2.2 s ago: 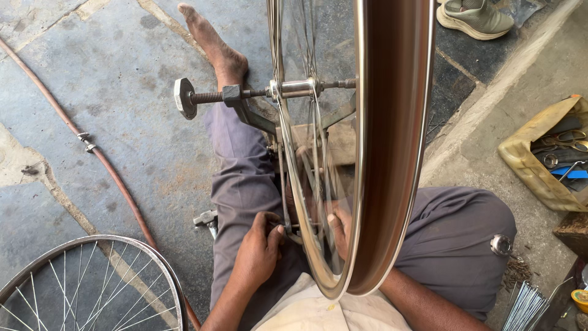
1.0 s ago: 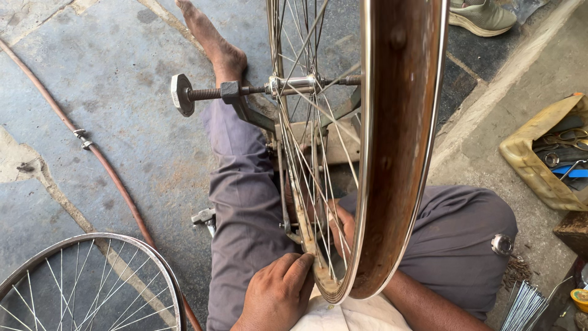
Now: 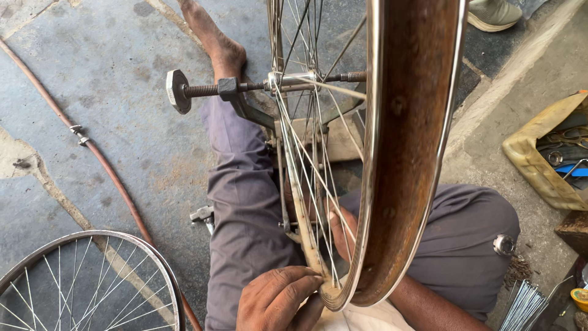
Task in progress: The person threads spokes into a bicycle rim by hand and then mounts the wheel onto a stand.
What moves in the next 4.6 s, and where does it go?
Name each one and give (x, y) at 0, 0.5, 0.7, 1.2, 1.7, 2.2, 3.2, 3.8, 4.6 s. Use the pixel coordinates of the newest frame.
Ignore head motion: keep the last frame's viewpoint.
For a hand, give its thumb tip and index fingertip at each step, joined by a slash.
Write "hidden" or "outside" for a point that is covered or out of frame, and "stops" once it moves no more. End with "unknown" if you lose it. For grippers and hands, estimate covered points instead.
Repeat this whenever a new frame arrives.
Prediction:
round metal spoke key: (503, 245) (503, 245) (503, 245) (492, 245) (331, 195) (311, 211) (309, 210) (305, 210) (302, 211)
left hand: (325, 294)/(314, 282) (312, 276)/(309, 261) (312, 280)/(310, 264) (310, 285)/(308, 267) (318, 290)/(312, 272) (308, 254)/(297, 222) (305, 249)/(297, 218) (307, 255)/(302, 235) (307, 260)/(302, 238)
right hand: (332, 209)/(327, 199) (330, 217)/(328, 210) (356, 218)/(355, 209) (478, 249)/(490, 228) (338, 204)/(332, 188) (309, 198)/(310, 184) (310, 213)/(308, 198) (304, 219)/(302, 198) (307, 214)/(296, 210)

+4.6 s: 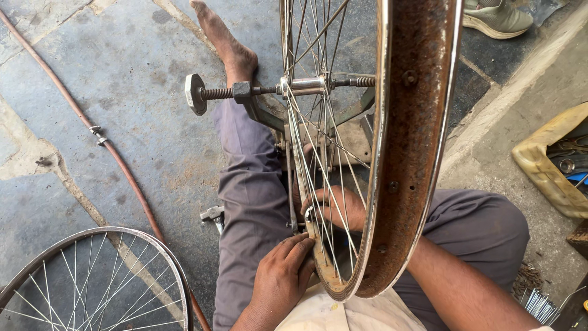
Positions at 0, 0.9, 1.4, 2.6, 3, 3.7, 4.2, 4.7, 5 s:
round metal spoke key: (310, 213) (313, 212) (312, 214) (311, 204) (309, 209) (306, 207) (319, 179) (311, 209) (311, 210)
left hand: (314, 262)/(309, 240) (314, 263)/(310, 241) (316, 263)/(310, 242) (319, 272)/(314, 249) (319, 271)/(314, 249) (317, 268)/(313, 247) (330, 289)/(322, 272) (326, 286)/(320, 267) (326, 283)/(322, 267)
right hand: (314, 216)/(303, 212) (311, 218)/(310, 201) (315, 217)/(308, 207) (313, 203)/(316, 190) (313, 207)/(302, 201) (302, 212)/(305, 197) (323, 177)/(325, 164) (309, 207)/(310, 194) (310, 213)/(311, 195)

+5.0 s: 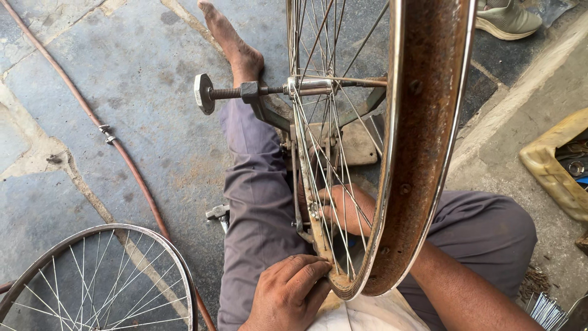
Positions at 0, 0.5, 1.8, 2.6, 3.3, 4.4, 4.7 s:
right hand: (315, 213)/(315, 195) (310, 215)/(308, 200) (311, 218)/(320, 205) (321, 222)/(319, 203) (322, 222)/(321, 214) (321, 215)/(318, 207) (323, 222)/(320, 208)

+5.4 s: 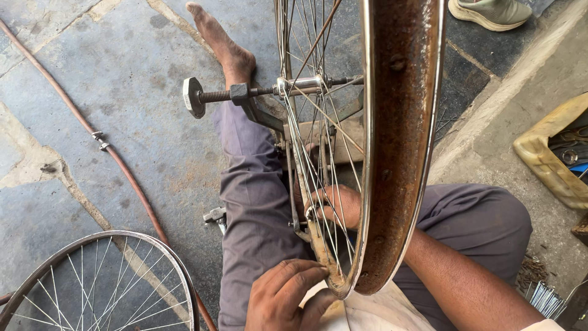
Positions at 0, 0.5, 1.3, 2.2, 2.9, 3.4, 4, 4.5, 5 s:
round metal spoke key: (311, 212) (326, 191) (329, 192) (329, 192) (328, 195) (315, 207) (313, 207) (309, 211) (317, 195)
left hand: (337, 295)/(322, 273) (320, 273)/(319, 260) (324, 277)/(319, 256) (323, 273)/(320, 257) (330, 287)/(323, 271) (325, 280)/(321, 263) (325, 280)/(321, 264) (324, 279)/(320, 263) (320, 268)/(316, 253)
right hand: (317, 216)/(309, 208) (328, 187)/(323, 181) (329, 182)/(337, 168) (329, 189)/(327, 184) (329, 191)/(329, 179) (314, 204)/(312, 188) (310, 219)/(317, 204) (317, 213)/(303, 213) (322, 194)/(325, 185)

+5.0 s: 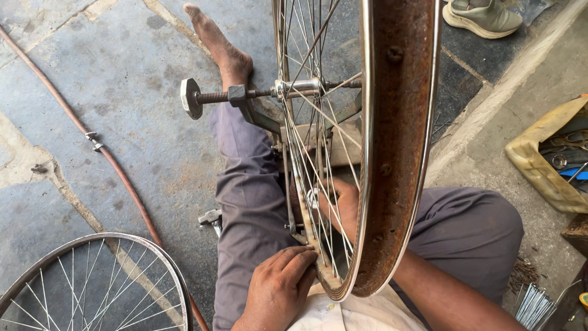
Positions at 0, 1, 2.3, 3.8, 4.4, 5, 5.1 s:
round metal spoke key: (313, 198) (308, 213) (312, 212) (310, 212) (310, 217) (319, 194) (311, 203)
left hand: (315, 271)/(312, 255) (313, 268)/(311, 254) (327, 288)/(321, 272) (330, 288)/(321, 273) (330, 290)/(321, 273) (334, 297)/(318, 276) (325, 287)/(315, 270)
right hand: (318, 196)/(321, 188) (301, 218)/(312, 203) (310, 210)/(309, 201) (312, 221)/(317, 208) (311, 220)/(303, 219) (321, 191)/(320, 182) (310, 198)/(307, 190)

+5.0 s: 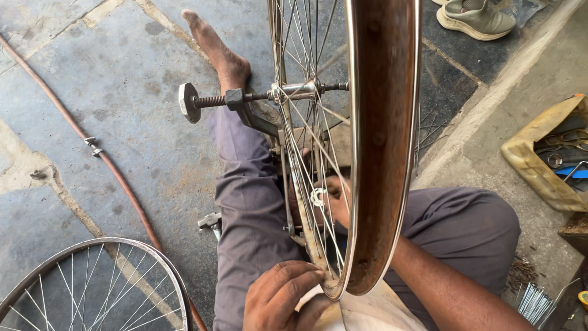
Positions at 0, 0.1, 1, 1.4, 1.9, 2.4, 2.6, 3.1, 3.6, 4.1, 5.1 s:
round metal spoke key: (318, 197) (310, 205) (311, 212) (311, 210) (309, 212) (312, 185) (319, 184) stops
left hand: (333, 299)/(317, 277) (324, 289)/(314, 272) (321, 283)/(315, 270) (321, 283)/(314, 269) (321, 281)/(314, 268) (337, 296)/(321, 281) (319, 281)/(314, 265) (315, 279)/(307, 259) (324, 286)/(315, 267) stops
right hand: (320, 193)/(318, 184) (309, 200)/(306, 192) (308, 213)/(315, 202) (306, 219)/(319, 208) (308, 214)/(308, 202) (313, 185)/(314, 174) (321, 181)/(323, 171) (317, 182)/(317, 174) (318, 182)/(321, 171) (322, 187)/(323, 176) (317, 181)/(317, 172)

